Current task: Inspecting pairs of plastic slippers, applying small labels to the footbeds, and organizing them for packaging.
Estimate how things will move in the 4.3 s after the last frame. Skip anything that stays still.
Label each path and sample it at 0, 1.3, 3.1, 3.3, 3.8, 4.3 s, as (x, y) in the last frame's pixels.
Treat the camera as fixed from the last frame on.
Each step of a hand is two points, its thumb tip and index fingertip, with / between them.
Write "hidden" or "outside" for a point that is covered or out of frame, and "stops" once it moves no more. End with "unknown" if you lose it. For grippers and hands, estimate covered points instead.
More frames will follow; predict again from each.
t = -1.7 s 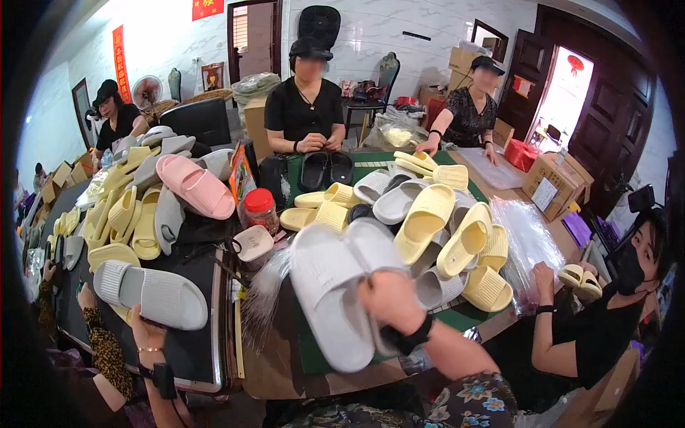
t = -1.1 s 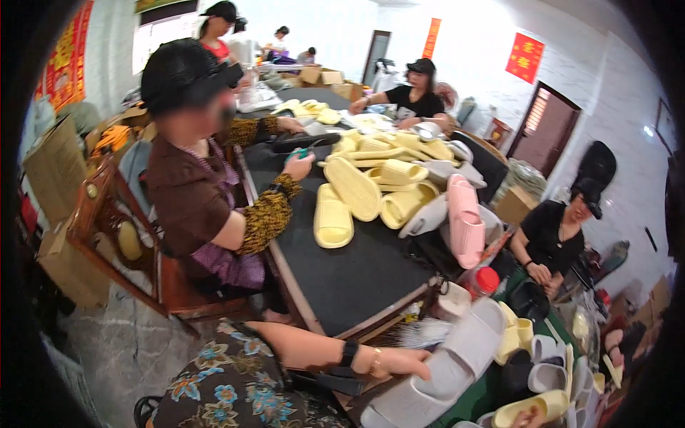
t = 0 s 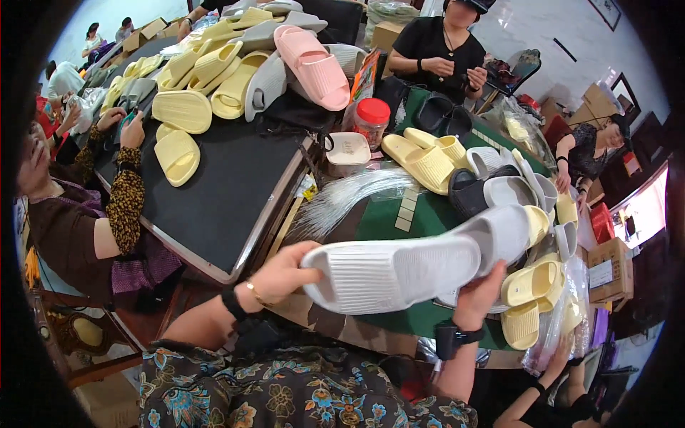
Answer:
grey slipper: (387, 275) (343, 257) (350, 277) stops
grey slipper: (490, 242) (392, 289) stops
left hand: (323, 278)/(331, 257) (358, 231)/(355, 204) (343, 198)/(344, 194) (348, 197)/(347, 194) (336, 194)/(333, 194) (282, 219)/(275, 223)
right hand: (503, 263)/(491, 248) (415, 294)/(425, 275) (421, 289)/(430, 273) (423, 292)/(433, 275) (416, 300)/(425, 282) (411, 288)/(417, 269)

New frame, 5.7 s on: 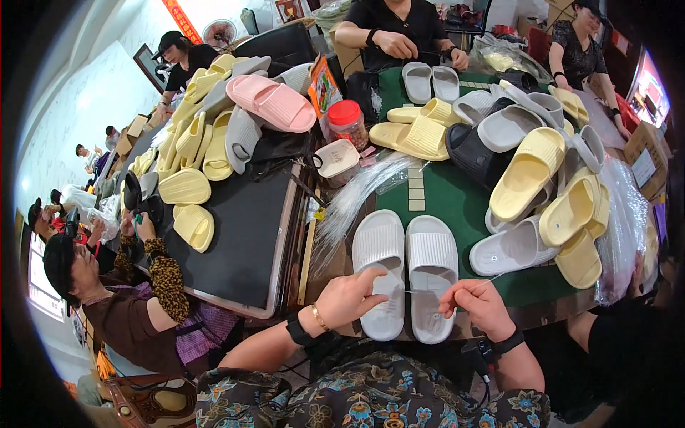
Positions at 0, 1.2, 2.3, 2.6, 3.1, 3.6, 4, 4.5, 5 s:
thin clear plastic tie: (412, 291) (400, 356) hidden hidden hidden hidden (412, 216) (409, 214) (419, 216)
left hand: (385, 297)/(381, 281) (385, 370)/(376, 361) (381, 221)/(378, 222) (373, 219)/(373, 218) (406, 217)/(405, 210) (411, 221)/(415, 213) (405, 221)/(406, 214) (405, 221)/(406, 217) (414, 224)/(413, 219)
right hand: (457, 291)/(443, 300) (413, 359)/(416, 353) (456, 237)/(456, 225) (445, 224)/(447, 219) (435, 218)/(432, 216) (428, 217)/(427, 215) (416, 223)/(417, 211) (414, 218)/(415, 206) (421, 221)/(422, 208)

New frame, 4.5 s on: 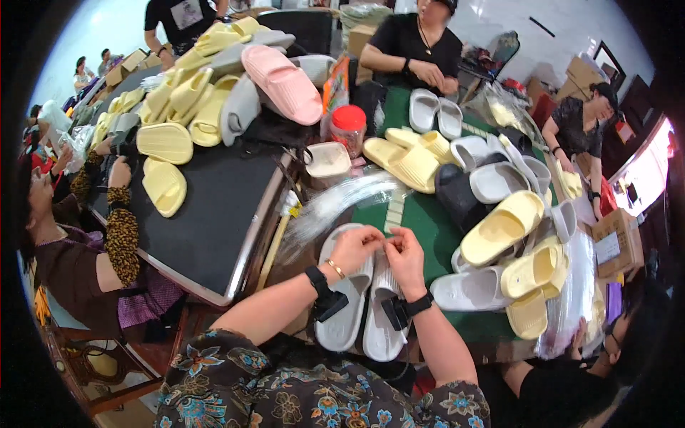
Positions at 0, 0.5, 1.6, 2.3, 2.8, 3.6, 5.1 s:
grey slipper: (344, 291) (344, 291) (344, 291) (344, 291) (344, 291) (344, 291) (536, 196)
grey slipper: (386, 304) (386, 304) (386, 304) (386, 304) (386, 304) (386, 304) (554, 238)
yellow slipper: (165, 142) (165, 142) (165, 142) (165, 142) (165, 142) (165, 142) (229, 217)
yellow slipper: (165, 186) (165, 186) (165, 186) (165, 186) (165, 186) (165, 186) (289, 364)
left hand: (380, 245)/(381, 241) (388, 250)/(388, 245) (384, 245)/(383, 242) (387, 249)/(387, 245) (385, 244)/(382, 242) (366, 233)/(362, 223) (251, 275)/(197, 183)
right hand: (390, 244)/(393, 233) (394, 249)/(398, 237) (393, 246)/(393, 248) (392, 246)/(391, 253) (389, 247)/(390, 248) (407, 249)/(408, 245) (547, 207)/(548, 211)

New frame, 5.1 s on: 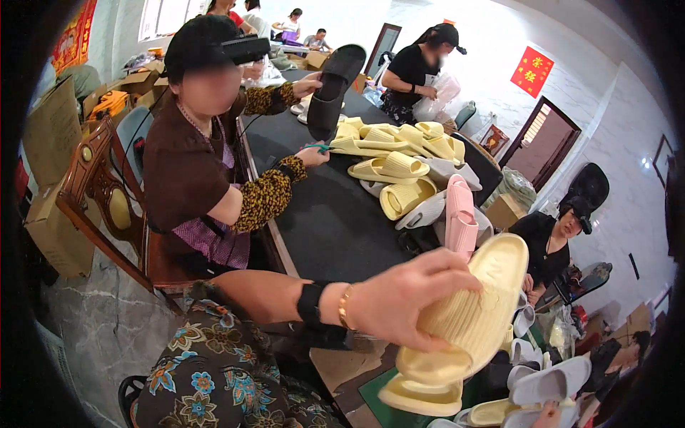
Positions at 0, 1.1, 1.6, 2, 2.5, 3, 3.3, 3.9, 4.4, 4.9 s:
grey slipper: (546, 387) (528, 374) stops
yellow slipper: (471, 307) (469, 380) (439, 388) (406, 374) (381, 361) (405, 385) (419, 401) (429, 412) (429, 405) (415, 395)
yellow slipper: (423, 393) (442, 415) (475, 366) (417, 406) (386, 387) (397, 355) (397, 355) (390, 381) (384, 380) (381, 375)
left hand: (436, 336)/(474, 282) (453, 376)/(474, 349) (432, 382)/(439, 352) (410, 344)/(404, 341) (389, 332)/(394, 339) (414, 372)/(419, 382) (423, 384)/(427, 382) (384, 370)/(400, 354) (378, 368)/(393, 354) (378, 363)/(390, 350)
right hand: (547, 398)/(544, 403) (488, 399)/(487, 389) (486, 395)/(493, 377) (434, 407)/(431, 405) (389, 393)/(402, 387) (413, 410)/(416, 404) (406, 415)/(425, 402) outside (390, 425)/(435, 409) (408, 418)/(427, 411)

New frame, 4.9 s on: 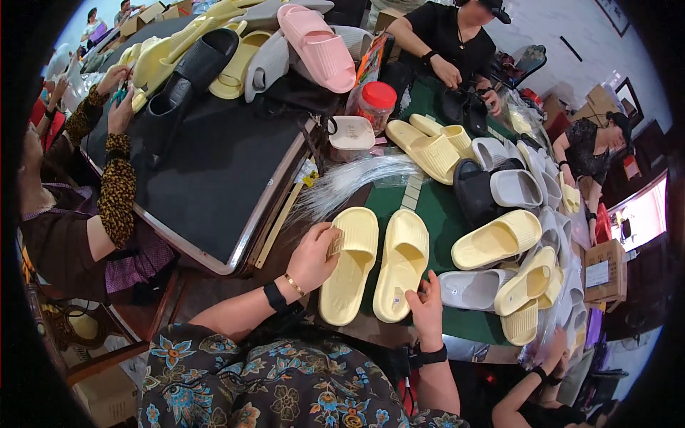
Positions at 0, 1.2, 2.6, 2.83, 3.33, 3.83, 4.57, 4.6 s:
yellow slipper: (401, 265) (407, 281) stops
thin clear plastic tie: hidden hidden (387, 291) (373, 318) (363, 338) (361, 328) (389, 249) (390, 247)
left hand: (336, 254)/(338, 232) (333, 169)/(332, 169) (356, 296)/(360, 290) (341, 325)/(349, 319) (339, 339)/(336, 333) (334, 319)/(337, 314) (347, 217)/(347, 214) (349, 214)/(349, 211)
right hand: (412, 292)/(429, 271) (409, 305)/(424, 285) (399, 302)/(405, 281) (390, 319)/(392, 307) (379, 340)/(383, 336) (375, 329)/(380, 325) (429, 274)/(430, 263) (431, 267)/(433, 256)

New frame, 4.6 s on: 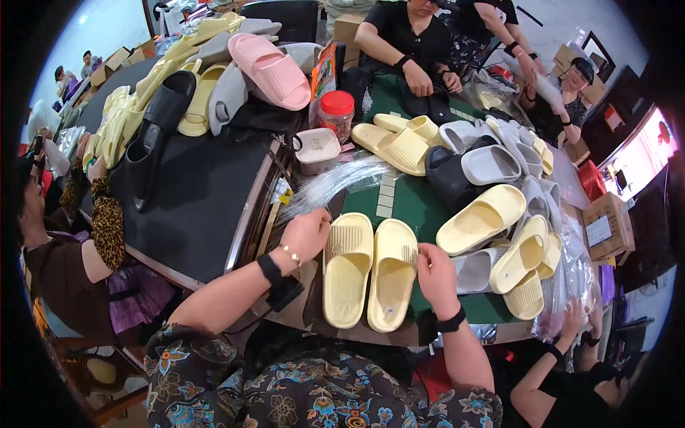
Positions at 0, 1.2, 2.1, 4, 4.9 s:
thin clear plastic tie: (371, 248) (366, 222) (365, 225) (374, 230) (366, 233)
left hand: (327, 224)/(327, 221) (347, 222)/(348, 216) (358, 227)/(356, 223) (367, 232)/(367, 229) (361, 238)/(362, 235)
right hand: (417, 260)/(416, 250) (383, 225)/(383, 220) (376, 225)/(374, 221) (382, 233)/(379, 229) (373, 236)/(373, 231)

